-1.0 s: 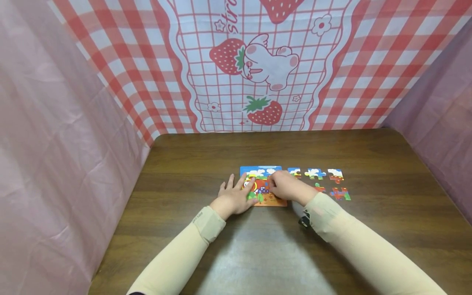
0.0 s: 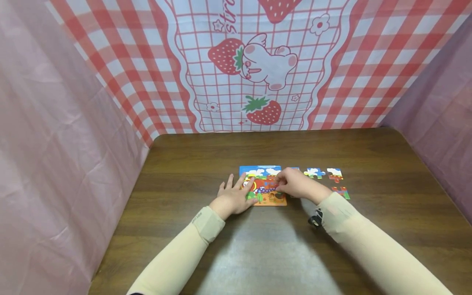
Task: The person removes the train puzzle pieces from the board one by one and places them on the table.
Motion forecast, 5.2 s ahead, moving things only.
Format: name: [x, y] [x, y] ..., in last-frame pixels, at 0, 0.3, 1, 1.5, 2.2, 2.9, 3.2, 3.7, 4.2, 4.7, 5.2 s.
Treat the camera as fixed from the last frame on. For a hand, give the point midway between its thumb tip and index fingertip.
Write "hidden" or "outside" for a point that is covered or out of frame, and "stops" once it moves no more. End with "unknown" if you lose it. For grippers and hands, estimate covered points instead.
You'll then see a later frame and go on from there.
orange corner puzzle piece with rock and cactus: [277, 197] [279, 197] [306, 195] [329, 203] [348, 210] [349, 212] stops
right hand: [279, 188] [283, 188] [310, 188] [331, 193] [349, 201] [349, 204] [350, 205] [352, 205] [352, 203] [347, 193] [312, 188]

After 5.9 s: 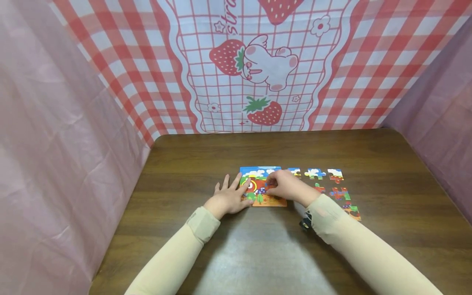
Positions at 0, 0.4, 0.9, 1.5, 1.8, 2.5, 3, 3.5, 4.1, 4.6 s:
orange edge puzzle piece with cactus and train wheels: [263, 199] [262, 199] [262, 199] [263, 198] [264, 198] [270, 195] [285, 192] [302, 192] [316, 200] [322, 210]
right hand: [270, 189] [265, 192] [266, 192] [267, 192] [268, 192] [276, 190] [292, 187] [308, 188] [320, 195] [327, 205]

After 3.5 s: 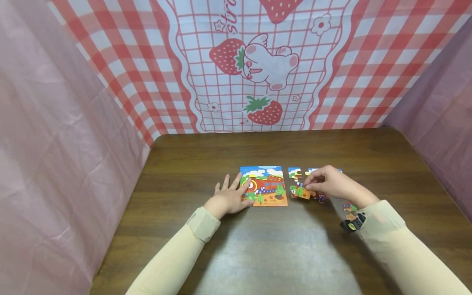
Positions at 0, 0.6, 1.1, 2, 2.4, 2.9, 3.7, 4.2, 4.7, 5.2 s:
orange edge puzzle piece with cactus and train wheels: [302, 192] [316, 200] [323, 210] [324, 211] [325, 212] [326, 212] stops
right hand: [308, 187] [321, 195] [328, 204] [328, 206] [329, 207] [329, 207] [309, 195] [268, 192] [254, 192] [250, 190]

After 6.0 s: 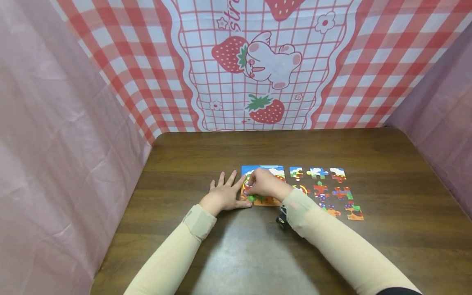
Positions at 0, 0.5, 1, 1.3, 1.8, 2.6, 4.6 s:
orange corner puzzle piece with green plant: [249, 198] [249, 198] [250, 198] [250, 198] [250, 198] [265, 188] [303, 210]
right hand: [252, 190] [252, 190] [253, 190] [255, 190] [255, 189] [264, 185] [306, 201]

